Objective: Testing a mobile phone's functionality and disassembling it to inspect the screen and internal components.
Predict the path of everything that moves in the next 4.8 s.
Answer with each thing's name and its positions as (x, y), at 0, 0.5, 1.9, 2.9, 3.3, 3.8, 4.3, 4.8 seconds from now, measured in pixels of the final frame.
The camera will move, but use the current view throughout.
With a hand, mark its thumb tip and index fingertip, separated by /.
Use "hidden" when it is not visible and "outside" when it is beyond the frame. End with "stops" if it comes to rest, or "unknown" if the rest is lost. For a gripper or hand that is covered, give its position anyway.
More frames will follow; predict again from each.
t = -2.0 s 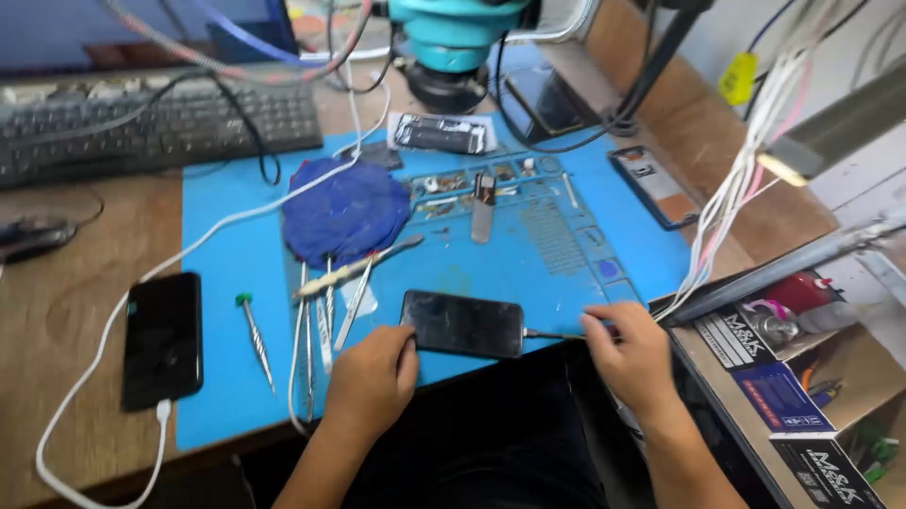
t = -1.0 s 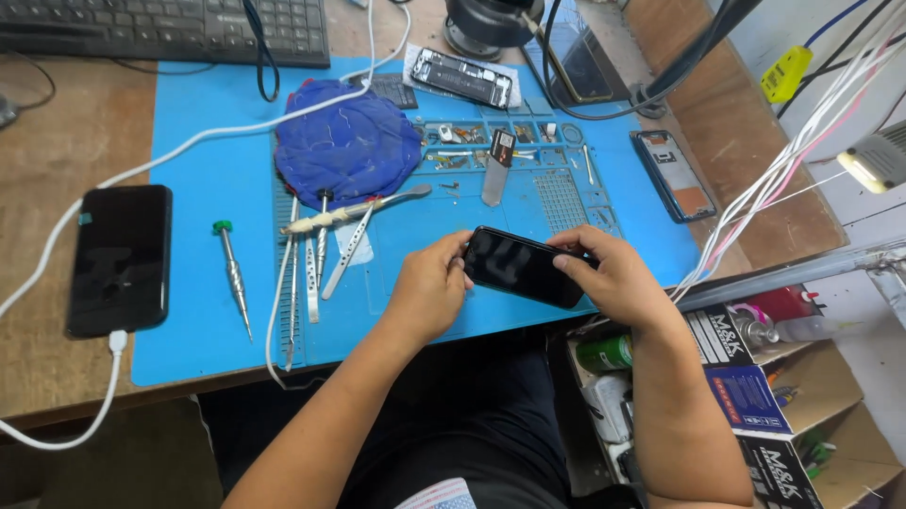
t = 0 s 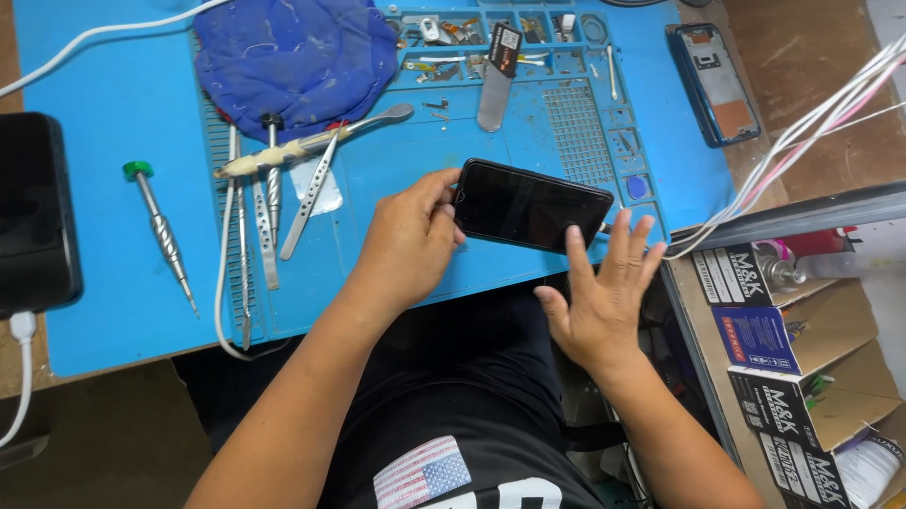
black smartphone with teardrop notch: (532, 206) (525, 208) (522, 211) (522, 208) (726, 182) (790, 282) (900, 315) outside
left hand: (437, 208)/(459, 172) (440, 207)/(460, 173) (443, 196)/(462, 179) (448, 194)/(470, 176) (617, 241)/(627, 207) (685, 299)/(703, 281) (620, 238)/(613, 228) (615, 239)/(609, 228)
right hand: (536, 288)/(571, 224) (528, 256)/(528, 225) (563, 180)/(530, 174) (542, 215)/(531, 162) (730, 208)/(754, 175) (901, 320)/(801, 235) outside/(870, 263) outside

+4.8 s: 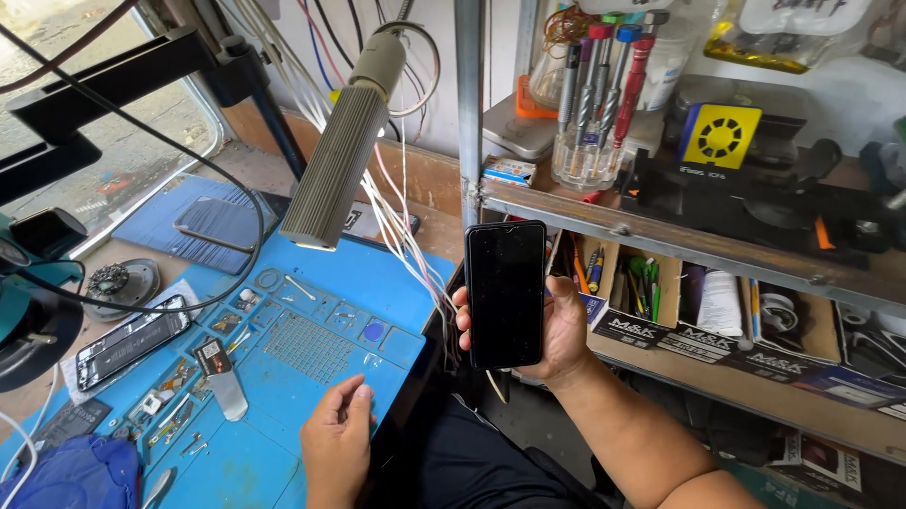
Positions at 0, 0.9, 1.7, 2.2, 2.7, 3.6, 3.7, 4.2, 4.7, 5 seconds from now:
black smartphone with teardrop notch: (505, 294) (506, 306) (504, 301) (498, 296) (460, 301) (325, 480) (340, 463) (326, 456) (335, 441) (344, 430)
left hand: (364, 390)/(367, 379) (364, 391)/(368, 379) (368, 390)/(373, 380) (372, 389)/(377, 377) (365, 384)/(376, 382) outside outside outside outside (225, 395)/(197, 396)
right hand: (548, 278)/(468, 277) (549, 291)/(466, 289) (545, 287)/(466, 281) (536, 270)/(462, 275) (483, 264)/(425, 285) (320, 443)/(298, 484) (335, 463)/(323, 453) (312, 434)/(304, 452) (325, 413)/(312, 439) (340, 391)/(319, 437)

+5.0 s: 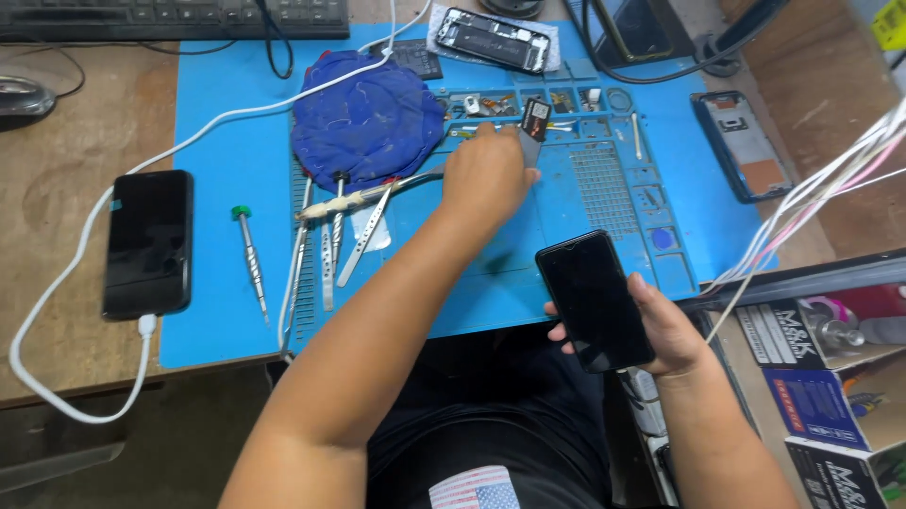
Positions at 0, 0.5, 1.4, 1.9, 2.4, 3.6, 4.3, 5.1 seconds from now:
black smartphone with teardrop notch: (595, 301) (601, 300) (601, 300) (603, 301) (608, 301) (614, 318) (617, 327) (609, 302)
flat metal pry tool with black QR label: (531, 136) (575, 147) (569, 200) (557, 181) (568, 177) (569, 206) (556, 214) (344, 184)
left hand: (524, 171)/(505, 149) (537, 161)/(538, 159) (583, 222)/(576, 226) (580, 223)/(574, 216) (592, 221)/(585, 218) (610, 249)/(604, 243) (608, 262)/(601, 255) (483, 278)/(498, 236)
right hand: (633, 275)/(564, 281) (644, 275)/(567, 282) (636, 271)/(564, 278) (646, 270)/(568, 282) (648, 276)/(573, 277) (645, 309)/(573, 299) (644, 319)/(573, 303) (640, 272)/(567, 291)

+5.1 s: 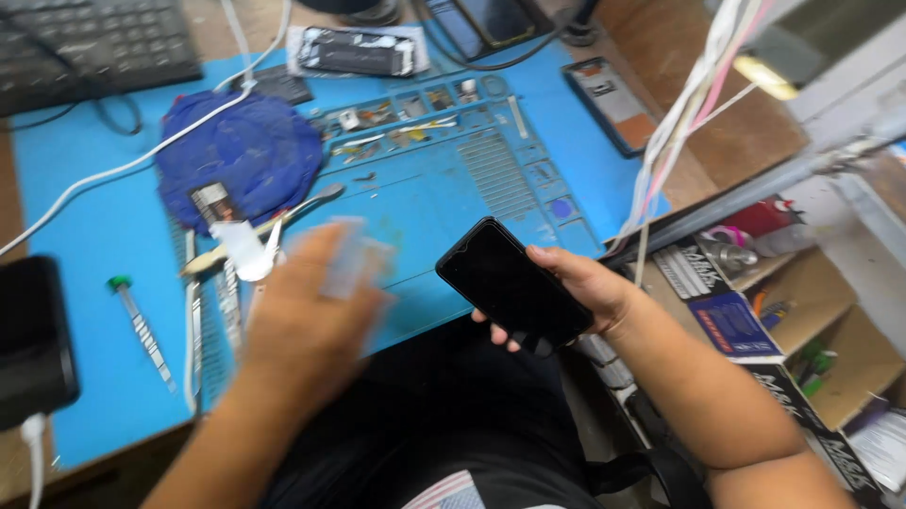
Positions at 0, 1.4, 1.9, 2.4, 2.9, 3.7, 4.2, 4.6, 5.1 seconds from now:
black smartphone with teardrop notch: (512, 286) (403, 292) (412, 281) (402, 267) (401, 267) (405, 269) (406, 264) (405, 251) (407, 260)
left hand: (380, 294)/(379, 249) (372, 313)/(375, 282) (369, 322)/(369, 275) (365, 313)/(366, 233) (362, 314)/(368, 241) (362, 311)/(368, 229) (363, 307)/(365, 225) (360, 279)/(360, 218) (367, 299)/(372, 223)
right hand: (531, 251)/(474, 284) (414, 290)/(396, 251) (430, 248)/(399, 227) (491, 275)/(482, 251) (490, 276)/(480, 251) (443, 308)/(423, 234) (471, 293)/(456, 215) (475, 261)/(454, 188) (475, 284)/(452, 205)

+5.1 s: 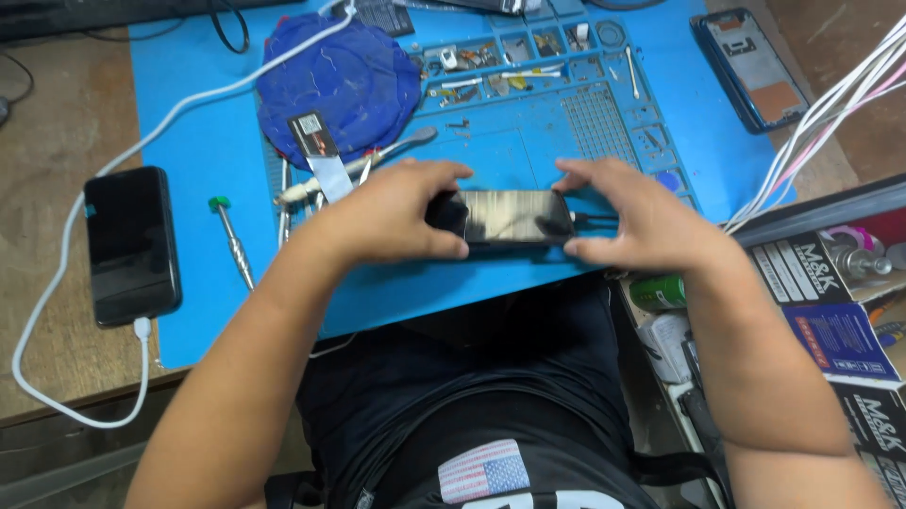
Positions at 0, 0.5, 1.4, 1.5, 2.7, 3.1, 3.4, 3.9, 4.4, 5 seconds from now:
black smartphone with teardrop notch: (500, 218) (497, 226) (495, 228) (494, 228) (485, 224) (479, 221) (483, 226) (564, 161) (574, 186) (591, 198)
left hand: (461, 252)/(471, 174) (456, 267)/(474, 176) (448, 267)/(466, 178) (448, 267)/(466, 178) (465, 411)/(490, 381) unknown
right hand: (570, 251)/(557, 164) (541, 265)/(534, 187) (581, 261)/(603, 182) (588, 257)/(609, 201) (528, 245)/(535, 201) (495, 264)/(490, 178) (500, 265)/(506, 195) (583, 184)/(591, 153) (635, 190)/(593, 169) (658, 199)/(571, 148)

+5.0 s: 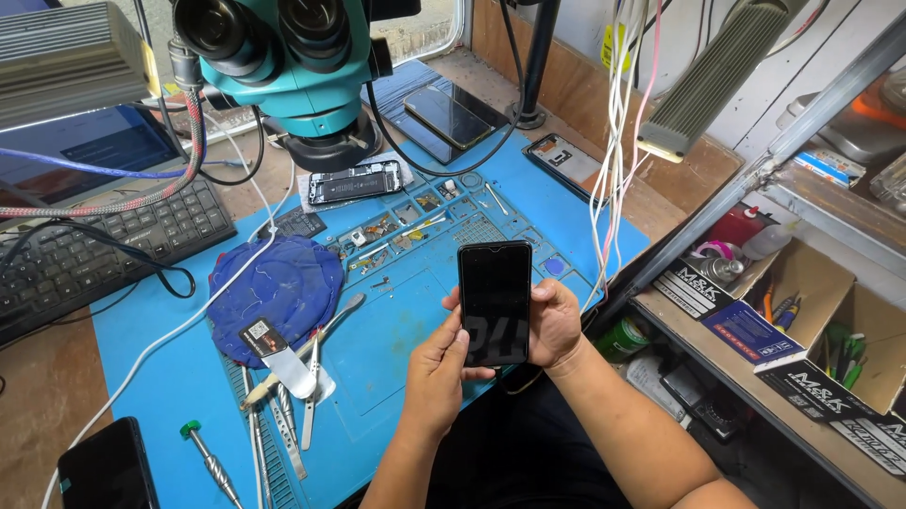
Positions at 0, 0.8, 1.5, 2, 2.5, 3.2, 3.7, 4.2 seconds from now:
left hand: (465, 335)/(468, 299) (465, 328)/(472, 296) (467, 326)/(472, 299) (468, 327)/(472, 299) (468, 327)/(473, 299) (468, 326)/(474, 298) (499, 313)/(476, 256) (502, 414)/(493, 427)
right hand: (533, 292)/(462, 278) (533, 294)/(464, 274) (544, 294)/(467, 275) (545, 296)/(470, 277) (545, 294)/(471, 274) (545, 289)/(471, 276) (537, 276)/(469, 280) (537, 273)/(456, 290)

